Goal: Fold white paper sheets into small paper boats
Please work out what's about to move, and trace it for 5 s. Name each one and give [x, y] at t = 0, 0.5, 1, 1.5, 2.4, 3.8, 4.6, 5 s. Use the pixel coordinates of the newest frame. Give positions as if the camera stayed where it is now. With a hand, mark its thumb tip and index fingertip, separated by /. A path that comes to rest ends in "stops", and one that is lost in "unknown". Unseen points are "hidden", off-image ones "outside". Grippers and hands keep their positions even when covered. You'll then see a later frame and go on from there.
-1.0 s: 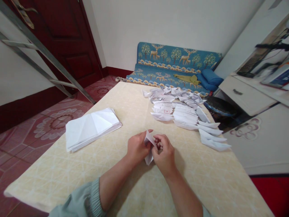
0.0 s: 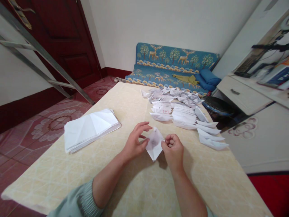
small folded white paper: [154, 143] [158, 143] [153, 138] [153, 142] [155, 145] [154, 145] [152, 148] [151, 150]
left hand: [147, 141]/[152, 130] [155, 156]/[155, 147] [152, 141]/[146, 144] [154, 142]/[149, 134] [155, 145]/[153, 139] [153, 142]/[154, 138] [151, 136]/[151, 139] [152, 138]/[152, 140]
right hand: [163, 142]/[166, 140] [164, 142]/[167, 141] [162, 138]/[162, 137] [158, 141]/[157, 137] [161, 139]/[158, 138] [160, 140]/[157, 141] [160, 140]/[158, 137] [157, 143]/[156, 145]

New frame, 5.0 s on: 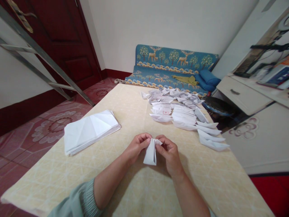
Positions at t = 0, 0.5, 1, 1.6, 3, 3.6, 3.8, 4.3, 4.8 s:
small folded white paper: [151, 152] [151, 150] [153, 144] [155, 151] [155, 151] [153, 149] [153, 148] [154, 150] [157, 154]
left hand: [152, 139]/[151, 142] [154, 142]/[155, 141] [156, 145]/[156, 134] [154, 148]/[155, 137] [152, 145]/[158, 144] [154, 143]/[152, 139] [154, 143]/[153, 140] [156, 145]/[155, 143] [154, 142]/[156, 139]
right hand: [157, 145]/[156, 146] [155, 146]/[156, 147] [161, 141]/[159, 139] [159, 140]/[161, 140] [159, 142]/[161, 139] [157, 142]/[161, 139] [158, 141]/[161, 141] [160, 142]/[162, 142] [162, 141]/[161, 144]

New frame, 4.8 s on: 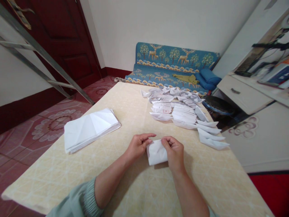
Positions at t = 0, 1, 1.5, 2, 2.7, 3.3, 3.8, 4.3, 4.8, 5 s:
small folded white paper: [157, 152] [155, 136] [155, 136] [153, 141] [152, 142] [152, 142] [152, 142] [151, 142] [152, 143] [152, 145]
left hand: [154, 140]/[156, 137] [145, 129]/[150, 135] [151, 137]/[152, 128] [149, 143]/[154, 135] [149, 141]/[151, 139] [150, 135]/[149, 136] [150, 136]/[147, 137] [150, 137]/[148, 134] [151, 138]/[147, 136] [152, 140]/[147, 137]
right hand: [162, 139]/[161, 142] [163, 139]/[162, 137] [165, 141]/[161, 137] [161, 146]/[156, 139] [158, 140]/[155, 141] [159, 137]/[158, 140] [158, 137]/[159, 140] [158, 138]/[159, 139] [157, 139]/[160, 142] [158, 141]/[159, 143]

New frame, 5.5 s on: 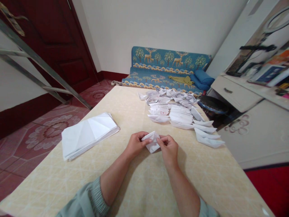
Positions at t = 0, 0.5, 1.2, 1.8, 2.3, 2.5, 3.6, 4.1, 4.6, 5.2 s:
small folded white paper: [152, 142] [155, 140] [153, 141] [151, 143] [148, 140] [147, 140] [146, 140] [148, 143] [150, 147] [151, 134]
left hand: [152, 141]/[151, 137] [151, 139]/[151, 133] [147, 136]/[144, 136] [150, 137]/[151, 140] [147, 134]/[148, 137] [146, 134]/[148, 138] [146, 134]/[146, 137] [149, 137]/[148, 140] [150, 138]/[148, 141] [150, 136]/[149, 136]
right hand: [158, 138]/[160, 142] [162, 136]/[164, 141] [160, 136]/[162, 140] [155, 141]/[157, 139] [157, 139]/[157, 137] [158, 140]/[155, 138] [156, 141]/[156, 141] [155, 140]/[156, 144] stops

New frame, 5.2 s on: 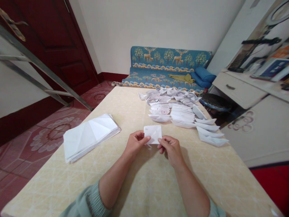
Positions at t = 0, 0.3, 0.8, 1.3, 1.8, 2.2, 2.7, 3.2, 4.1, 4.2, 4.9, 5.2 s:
small folded white paper: [153, 134] [152, 133] [153, 141] [153, 143] [153, 140] [153, 140] [153, 140] [153, 140] [153, 139] [152, 138] [156, 134] [156, 134]
left hand: [151, 136]/[151, 136] [151, 137]/[150, 138] [150, 140]/[152, 139] [145, 144]/[152, 144] [150, 145]/[151, 147] [150, 139]/[148, 141] [150, 139]/[147, 141] [149, 139]/[147, 141] [151, 137]/[150, 137] [150, 136]/[149, 137] [150, 137]/[148, 135] [149, 135]/[147, 136]
right hand: [159, 139]/[159, 145] [154, 142]/[154, 144] [162, 143]/[156, 141] [163, 147]/[156, 145] [158, 145]/[156, 147] [158, 140]/[158, 144] [158, 140]/[160, 144] [157, 140]/[159, 141] [156, 140]/[159, 137] [155, 140]/[157, 136] [159, 138]/[159, 141] [159, 137]/[158, 138]

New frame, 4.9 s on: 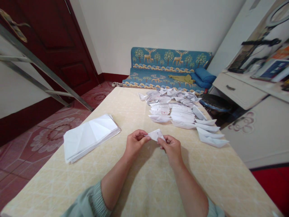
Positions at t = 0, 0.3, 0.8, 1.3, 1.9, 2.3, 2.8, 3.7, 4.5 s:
small folded white paper: [156, 135] [156, 135] [152, 138] [150, 136] [152, 139] [151, 143] [150, 149] [154, 142] [156, 138]
left hand: [150, 138]/[147, 135] [148, 136]/[147, 137] [152, 139]/[151, 134] [150, 135]/[151, 135] [152, 137]/[153, 138] [154, 143]/[153, 145] [148, 134]/[150, 138] [151, 138]/[152, 139] [152, 138]/[155, 138]
right hand: [159, 138]/[159, 141] [159, 138]/[158, 139] [155, 141]/[156, 143] [158, 140]/[158, 139] [159, 139]/[162, 143] [155, 142]/[157, 141] [154, 142]/[156, 148] [152, 143]/[152, 143] [154, 141]/[152, 140]

